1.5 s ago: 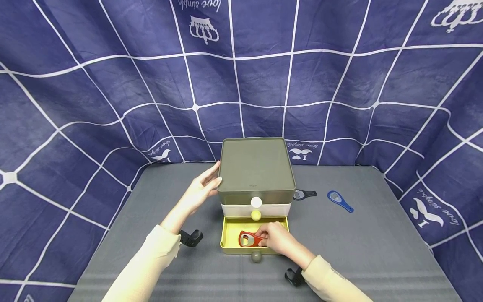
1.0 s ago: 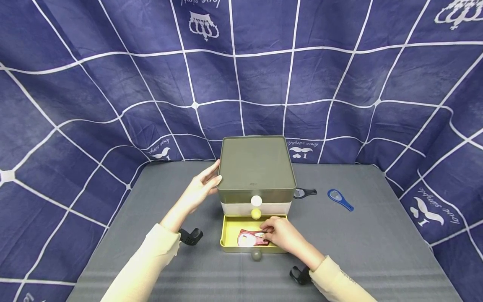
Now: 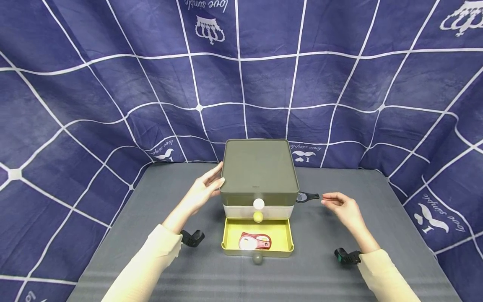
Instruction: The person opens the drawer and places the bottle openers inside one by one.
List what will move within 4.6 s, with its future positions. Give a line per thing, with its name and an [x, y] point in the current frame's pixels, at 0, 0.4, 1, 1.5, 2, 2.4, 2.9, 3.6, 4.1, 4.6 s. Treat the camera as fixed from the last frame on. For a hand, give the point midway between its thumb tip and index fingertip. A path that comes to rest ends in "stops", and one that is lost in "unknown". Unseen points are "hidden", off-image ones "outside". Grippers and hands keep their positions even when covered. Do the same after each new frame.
blue bottle opener: [339, 202] [337, 200] [342, 202] [342, 203] [339, 206] [325, 217] [293, 227] [263, 235] [257, 233] [259, 232]
right hand: [322, 200] [339, 202] [347, 208] [349, 210] [346, 215] [331, 227] [299, 238] [268, 242] [259, 240] [263, 239]

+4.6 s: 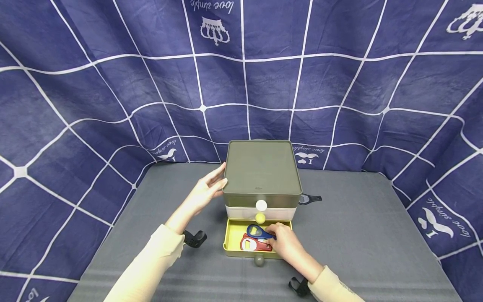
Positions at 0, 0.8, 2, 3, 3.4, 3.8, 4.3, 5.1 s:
black bottle opener: [309, 199] [309, 199] [308, 199] [309, 202] [313, 208] [312, 223] [293, 237] [264, 237]
right hand: [265, 241] [299, 221] [307, 201] [312, 210] [316, 217] [315, 233] [296, 245] [265, 244]

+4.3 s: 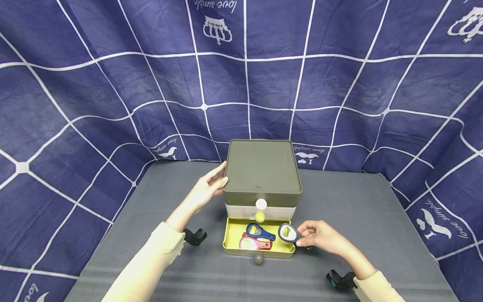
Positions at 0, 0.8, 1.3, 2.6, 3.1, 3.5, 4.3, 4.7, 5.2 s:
blue bottle opener: [260, 232] [260, 232] [260, 232] [260, 232] [260, 232] [260, 232] [260, 232] [265, 223] hidden
black bottle opener: [292, 236] [264, 235] [258, 233] [257, 237] [259, 238] [259, 238] [259, 238] [259, 231] hidden
yellow drawer with olive knob: [259, 239] [259, 239] [259, 239] [259, 239] [259, 239] [259, 239] [259, 237] [259, 233] [260, 226]
right hand: [296, 244] [265, 243] [258, 242] [259, 249] [253, 279] [253, 276] [255, 262] [255, 253] [257, 237]

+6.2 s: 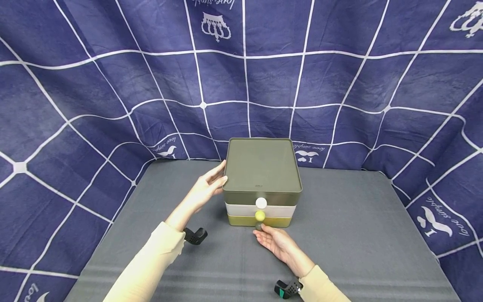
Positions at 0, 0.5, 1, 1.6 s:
right hand: [257, 230] [257, 232] [272, 236] unknown

